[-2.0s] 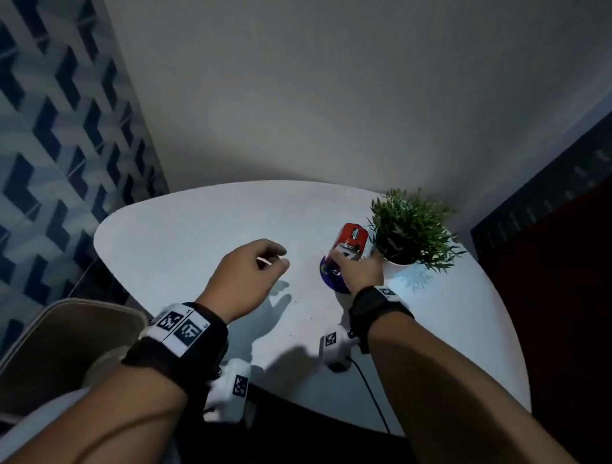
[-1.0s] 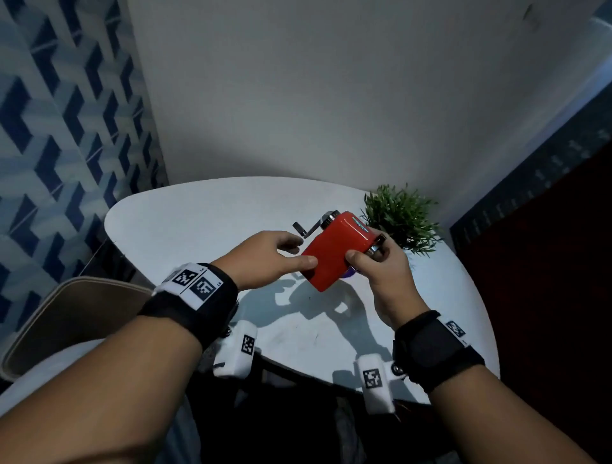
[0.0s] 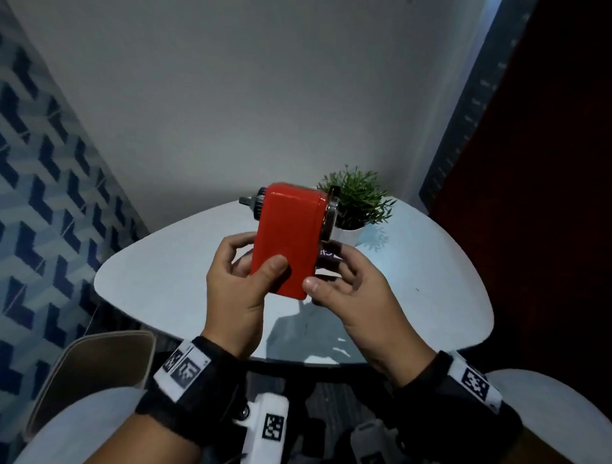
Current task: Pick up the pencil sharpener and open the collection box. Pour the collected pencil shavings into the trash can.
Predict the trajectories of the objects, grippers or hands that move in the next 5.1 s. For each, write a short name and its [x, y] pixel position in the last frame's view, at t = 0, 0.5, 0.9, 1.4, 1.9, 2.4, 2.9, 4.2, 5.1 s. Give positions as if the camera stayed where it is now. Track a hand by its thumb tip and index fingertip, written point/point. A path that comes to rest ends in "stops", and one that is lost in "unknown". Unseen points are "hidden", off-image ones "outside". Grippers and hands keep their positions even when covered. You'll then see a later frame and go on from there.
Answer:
red pencil sharpener: [288, 240] [286, 218] [285, 217] [283, 218] [243, 219] [245, 233] [295, 252] [271, 305] [266, 311]
clear plastic collection box: [326, 262] [307, 238] [315, 246] [317, 249] [322, 313] [322, 326] [329, 330] [329, 330] [320, 299]
left hand: [289, 256]/[264, 239] [284, 229]/[273, 234] [280, 224]/[279, 229] [277, 229]/[259, 225] [239, 232]/[219, 237] [241, 244]/[220, 249] [285, 267]/[264, 255] [274, 323]/[263, 288] [313, 323]/[312, 262]
right hand: [307, 281]/[316, 243] [298, 258]/[309, 231] [308, 254]/[315, 237] [315, 260]/[323, 235] [325, 334]/[336, 310] [316, 340]/[334, 294] [293, 289]/[306, 254] [346, 340]/[359, 320] [328, 321]/[330, 280]

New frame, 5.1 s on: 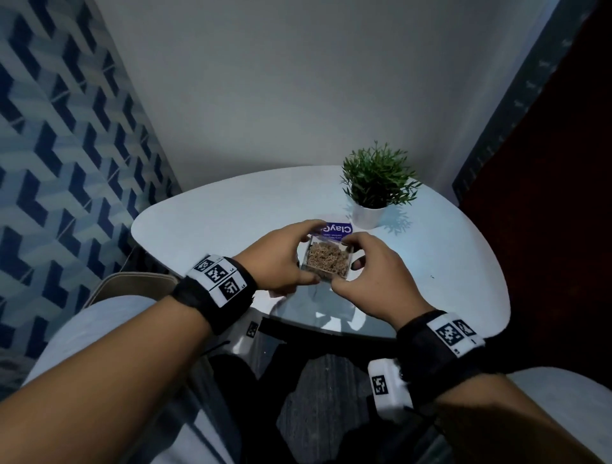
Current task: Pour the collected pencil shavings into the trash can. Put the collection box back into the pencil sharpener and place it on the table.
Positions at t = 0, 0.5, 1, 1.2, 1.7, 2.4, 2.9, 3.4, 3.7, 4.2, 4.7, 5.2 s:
clear plastic collection box: [328, 258] [213, 179] hidden hidden hidden hidden hidden hidden [109, 254] [308, 171] [344, 244] [338, 254]
left hand: [319, 281]/[326, 225] [213, 202]/[204, 156] unknown
right hand: [332, 278]/[340, 243] [335, 265]/[335, 232] unknown

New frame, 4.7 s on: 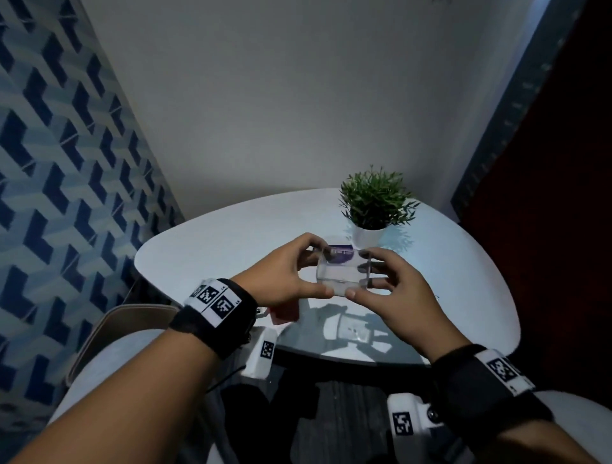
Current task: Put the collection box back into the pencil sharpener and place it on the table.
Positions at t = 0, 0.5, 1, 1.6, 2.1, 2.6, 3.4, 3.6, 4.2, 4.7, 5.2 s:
red pencil sharpener: [285, 309] [284, 293] [305, 278] [299, 278] [308, 277] [327, 291] [311, 305] [313, 287] hidden hidden hidden
clear plastic collection box: [343, 271] [338, 280] [361, 273] [346, 287] [350, 282] [354, 292] hidden hidden hidden hidden hidden
left hand: [330, 293]/[326, 256] [284, 313]/[278, 279] [302, 294]/[299, 258] [293, 293]/[299, 250] [306, 289]/[305, 249] [325, 303]/[321, 258] [309, 317]/[316, 262] [287, 331]/[295, 262] unknown
right hand: [348, 293]/[359, 253] [344, 294]/[354, 263] [363, 284]/[378, 254] [347, 306]/[355, 268] [340, 316]/[353, 254] [324, 340]/[328, 272] [314, 335]/[321, 285] [313, 309]/[322, 268] unknown

